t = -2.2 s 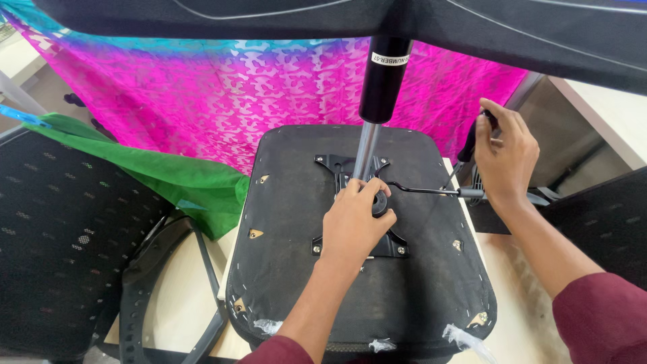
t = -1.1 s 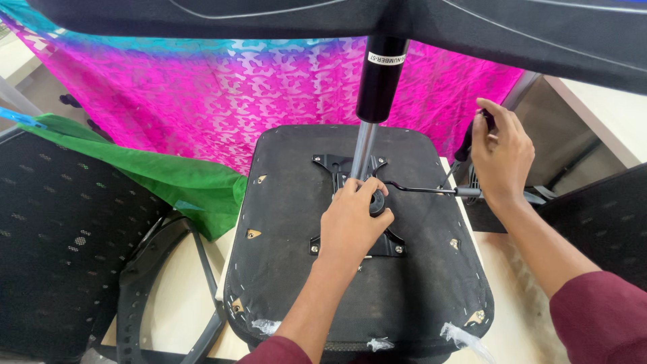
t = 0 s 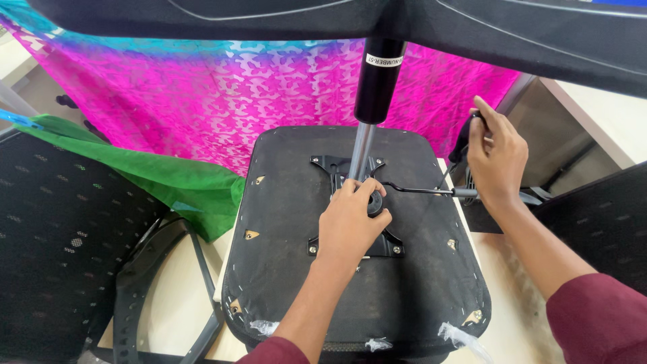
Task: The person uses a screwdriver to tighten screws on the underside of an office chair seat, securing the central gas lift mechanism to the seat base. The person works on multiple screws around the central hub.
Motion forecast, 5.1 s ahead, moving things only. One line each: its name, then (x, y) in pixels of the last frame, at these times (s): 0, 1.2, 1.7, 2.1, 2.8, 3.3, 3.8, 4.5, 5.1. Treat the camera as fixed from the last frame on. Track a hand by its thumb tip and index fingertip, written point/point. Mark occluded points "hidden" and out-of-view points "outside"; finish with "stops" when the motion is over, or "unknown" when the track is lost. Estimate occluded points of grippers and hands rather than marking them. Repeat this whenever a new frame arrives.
right hand: (475, 118)/(475, 97) (470, 120)/(478, 112) (480, 116)/(480, 95) (470, 118)/(476, 99) (467, 118)/(471, 104) (474, 114)/(479, 96) (478, 111)/(481, 91) (480, 119)/(486, 92) (485, 115)/(492, 86)

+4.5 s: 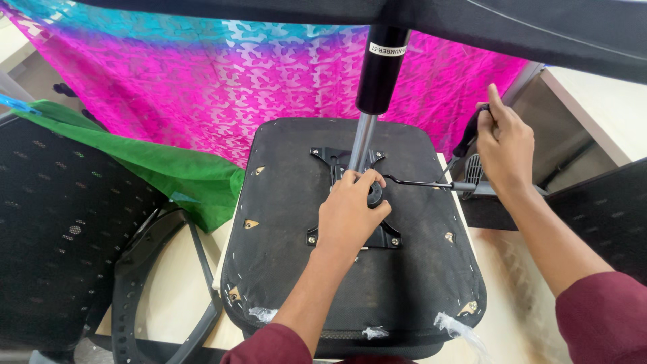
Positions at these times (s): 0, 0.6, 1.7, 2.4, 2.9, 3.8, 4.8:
left hand: (382, 206)/(378, 189) (383, 203)/(378, 187) (384, 204)/(379, 187) (382, 206)/(378, 189) (383, 205)/(378, 188) (382, 206)/(379, 187) (389, 213)/(374, 172)
right hand: (483, 113)/(490, 86) (489, 109)/(497, 80) (483, 112)/(483, 88) (474, 112)/(479, 101) (469, 112)/(491, 108) (467, 114)/(497, 115) (463, 117)/(483, 107)

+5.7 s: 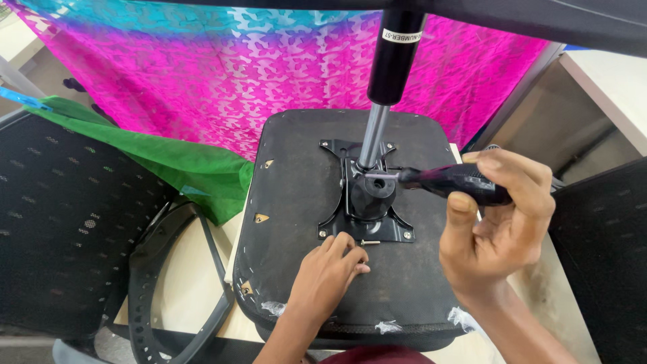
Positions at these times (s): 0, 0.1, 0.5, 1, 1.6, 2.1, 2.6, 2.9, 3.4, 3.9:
black-handled screwdriver: (437, 181) (423, 176) (314, 202) (261, 233) (246, 241) (241, 243) (236, 246) (237, 244) (212, 247) (193, 264)
left hand: (372, 269)/(363, 260) (373, 271)/(362, 262) (264, 267)/(256, 247) (241, 293)/(238, 280) (245, 294)/(239, 283) (247, 289)/(239, 280) (248, 289)/(243, 280) (248, 289)/(242, 277) (248, 290)/(244, 276) (248, 294)/(233, 276)
right hand: (457, 197)/(493, 168) (445, 196)/(479, 161) (328, 188)/(334, 160) (257, 222)/(257, 194) (241, 241)/(236, 209) (236, 237)/(233, 205) (230, 244)/(225, 206) (229, 238)/(225, 202) (197, 260)/(180, 223) (181, 258)/(153, 237)

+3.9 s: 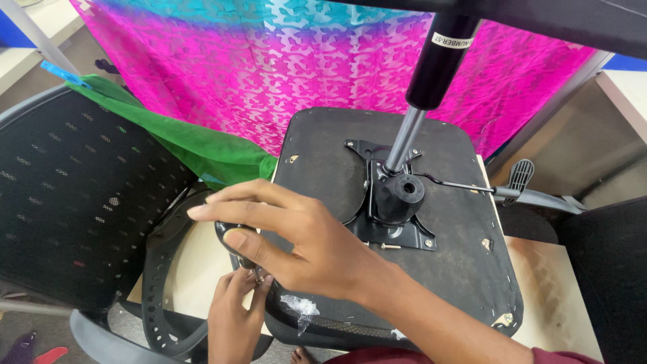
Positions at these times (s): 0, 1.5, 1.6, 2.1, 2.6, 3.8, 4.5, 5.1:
black-handled screwdriver: (238, 246) (253, 236) (259, 232) (270, 227) (272, 224) (260, 231) (252, 232) (257, 230)
left hand: (268, 282)/(254, 263) (271, 280)/(266, 272) (269, 281)/(265, 274) (266, 280)/(260, 271) (268, 284)/(263, 261) (264, 286)/(256, 263) (273, 285)/(256, 266) (265, 255)/(250, 239)
right hand: (227, 238)/(203, 215) (245, 234)/(225, 202) (248, 225)/(233, 195) (264, 210)/(251, 181) (268, 208)/(255, 180) (252, 223)/(236, 190) (257, 222)/(230, 191) (240, 235)/(230, 207)

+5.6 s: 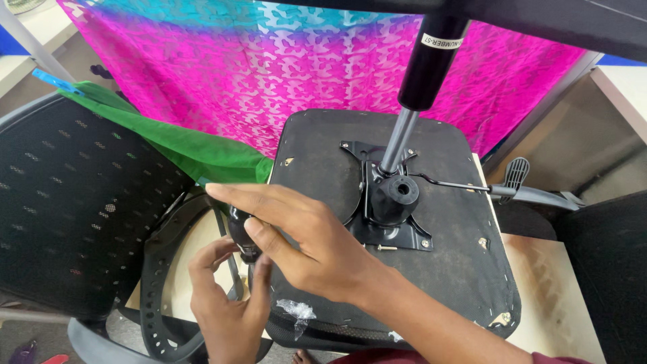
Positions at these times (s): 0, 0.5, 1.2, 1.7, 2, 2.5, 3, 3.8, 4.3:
black-handled screwdriver: (245, 238) (257, 228) (248, 233) (242, 238) (250, 238) (246, 234) (248, 237) (240, 240) (244, 245)
left hand: (264, 258)/(228, 243) (258, 253)/(245, 235) (258, 256)/(248, 236) (262, 258)/(232, 241) (273, 261)/(233, 241) (255, 255)/(239, 242) (269, 262)/(237, 242) (259, 259)/(238, 241) (261, 274)/(228, 239)
right hand: (248, 226)/(218, 190) (244, 231)/(227, 200) (237, 246)/(220, 214) (245, 231)/(209, 202) (252, 226)/(221, 196) (239, 237)/(216, 205) (248, 228)/(224, 201) (242, 239)/(218, 212) (225, 255)/(210, 223)

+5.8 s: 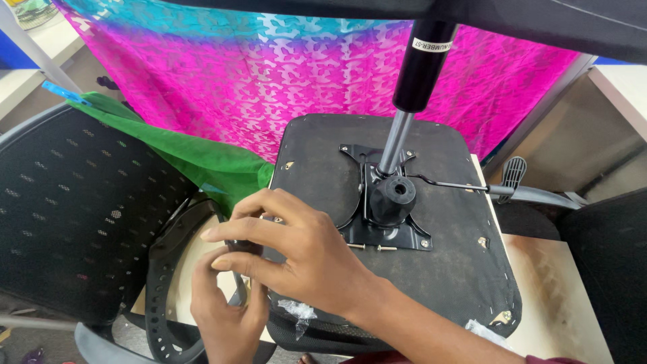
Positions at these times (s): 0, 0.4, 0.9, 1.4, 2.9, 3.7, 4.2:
right hand: (222, 267)/(211, 231) (225, 268)/(213, 231) (238, 246)/(213, 219) (232, 248)/(215, 216) (227, 259)/(209, 224) (230, 268)/(219, 234) (231, 261)/(212, 232)

